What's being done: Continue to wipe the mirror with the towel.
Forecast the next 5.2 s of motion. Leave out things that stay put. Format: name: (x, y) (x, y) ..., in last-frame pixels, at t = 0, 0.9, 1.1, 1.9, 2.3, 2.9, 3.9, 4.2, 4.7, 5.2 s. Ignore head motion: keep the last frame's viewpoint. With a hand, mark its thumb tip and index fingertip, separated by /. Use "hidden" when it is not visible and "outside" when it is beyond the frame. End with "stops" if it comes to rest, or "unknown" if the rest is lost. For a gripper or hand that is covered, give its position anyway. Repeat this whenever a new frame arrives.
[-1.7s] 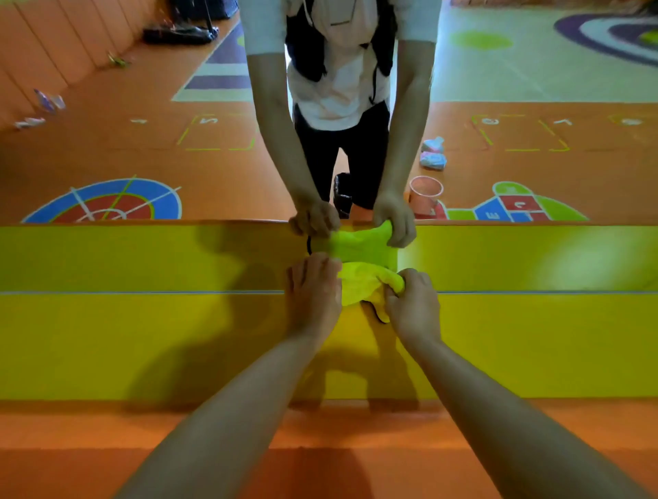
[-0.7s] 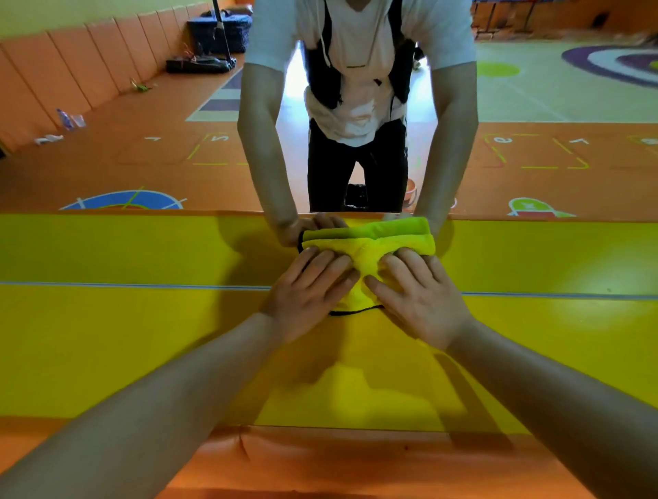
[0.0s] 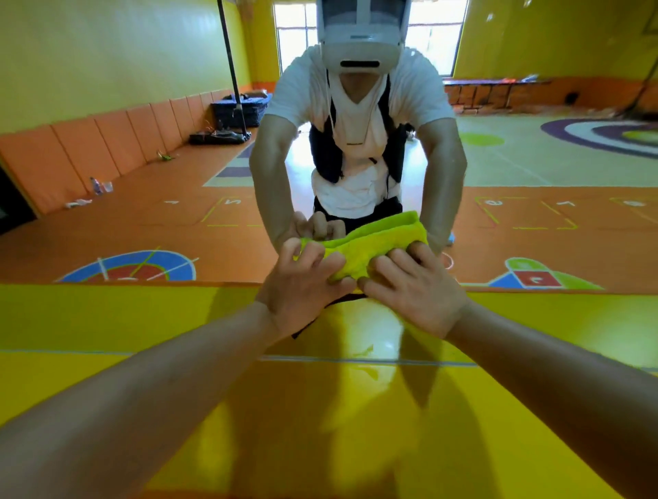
yellow towel with black trim: (360, 259) hidden hidden hidden hidden hidden outside outside (524, 29) (480, 171)

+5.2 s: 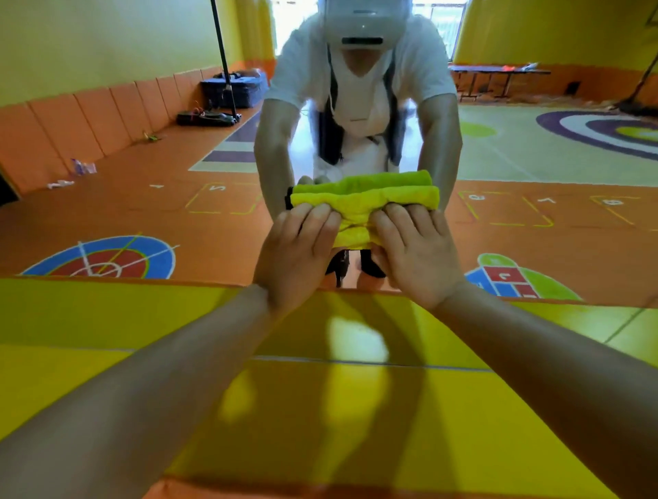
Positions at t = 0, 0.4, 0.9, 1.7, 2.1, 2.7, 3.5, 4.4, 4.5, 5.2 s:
yellow towel with black trim: (359, 216) (352, 302) (346, 362) (410, 354) (431, 280) outside hidden hidden hidden hidden
left hand: (337, 236)/(331, 211) (325, 312)/(329, 299) (322, 369)/(327, 362) (399, 352)/(394, 355) (410, 281)/(412, 280) outside unknown
right hand: (376, 236)/(381, 209) (376, 312)/(368, 300) (362, 373)/(361, 368) (421, 361)/(424, 359) (448, 290)/(448, 289) outside unknown

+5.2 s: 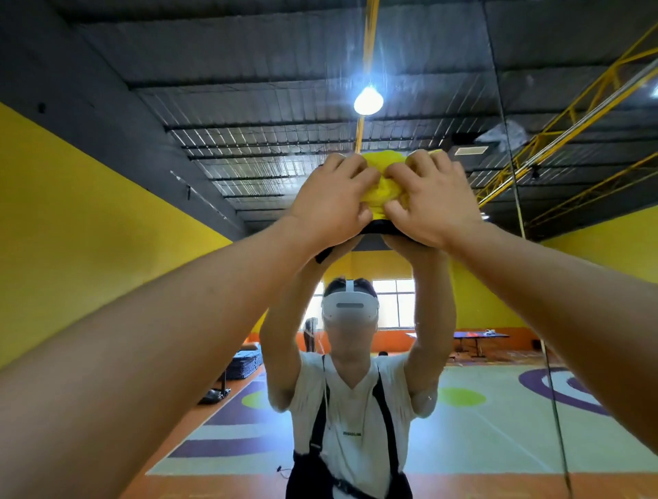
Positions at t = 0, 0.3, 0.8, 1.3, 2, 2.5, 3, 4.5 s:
yellow towel with black trim: (378, 192) (378, 250) (380, 357) (392, 446) outside outside outside (475, 436)
left hand: (362, 209)/(367, 182) (359, 275)/(360, 243) (358, 387)/(360, 347) (372, 483)/(372, 440) outside outside outside (438, 465)/(457, 449)
right hand: (390, 200)/(393, 177) (392, 263)/(396, 235) (399, 387)/(398, 342) (422, 468)/(413, 433) outside outside outside (508, 462)/(495, 443)

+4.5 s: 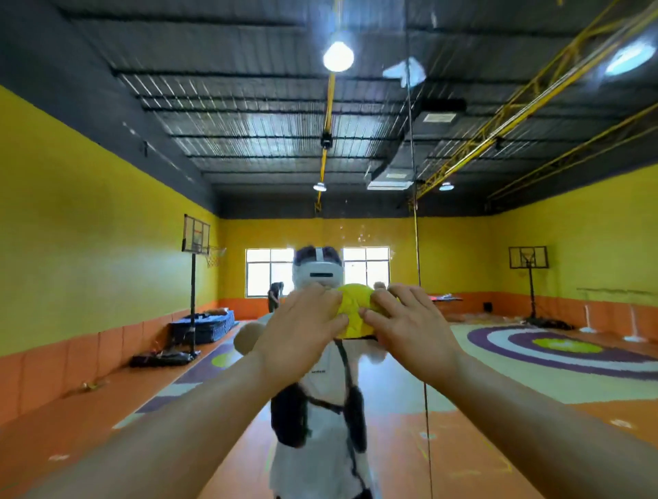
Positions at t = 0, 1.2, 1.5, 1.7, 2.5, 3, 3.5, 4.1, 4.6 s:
yellow towel with black trim: (355, 311) (393, 122) (420, 123) (420, 150) (423, 335) outside outside outside outside
left hand: (327, 333)/(340, 320) (362, 142)/(381, 126) (404, 139)/(404, 130) (407, 170)/(404, 155) (405, 362)/(411, 338) outside outside outside outside
right hand: (375, 325)/(369, 315) (420, 133)/(407, 120) (443, 136)/(431, 128) (439, 169)/(435, 156) (443, 352)/(434, 332) outside outside outside outside

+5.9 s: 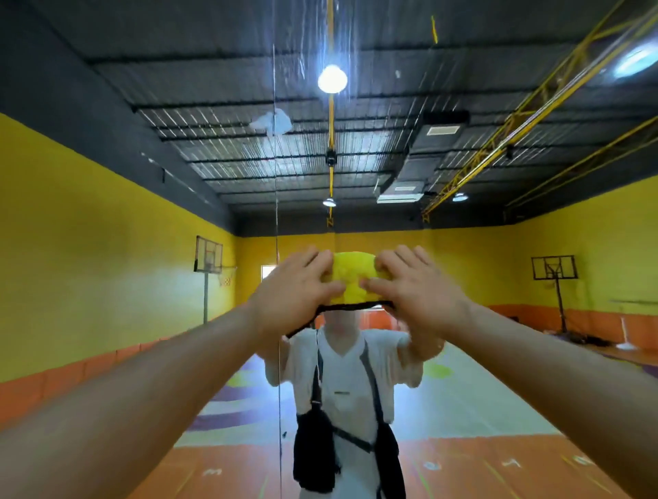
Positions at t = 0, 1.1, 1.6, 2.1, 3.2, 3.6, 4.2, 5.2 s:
yellow towel with black trim: (353, 280) (355, 201) (408, 213) (422, 308) outside outside outside outside
left hand: (325, 299)/(338, 288) (347, 184)/(335, 180) (401, 192)/(389, 194) (413, 292)/(399, 297) outside/(421, 498) outside outside outside
right hand: (391, 296)/(367, 282) (364, 185)/(372, 186) (420, 189)/(429, 193) (433, 288)/(442, 298) outside outside outside outside

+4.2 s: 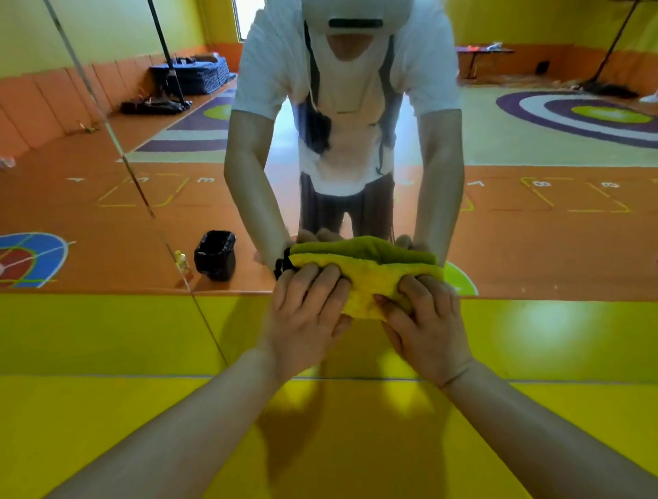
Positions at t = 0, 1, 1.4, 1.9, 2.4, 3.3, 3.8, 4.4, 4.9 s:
yellow towel with black trim: (364, 286) (371, 383) (414, 381) (464, 278) outside hidden hidden hidden hidden
left hand: (350, 306)/(340, 275) (349, 383)/(348, 391) (392, 382)/(393, 391) (435, 274)/(435, 289) outside unknown
right hand: (380, 304)/(379, 292) (386, 389)/(384, 391) (429, 385)/(429, 390) (490, 288)/(484, 294) outside unknown

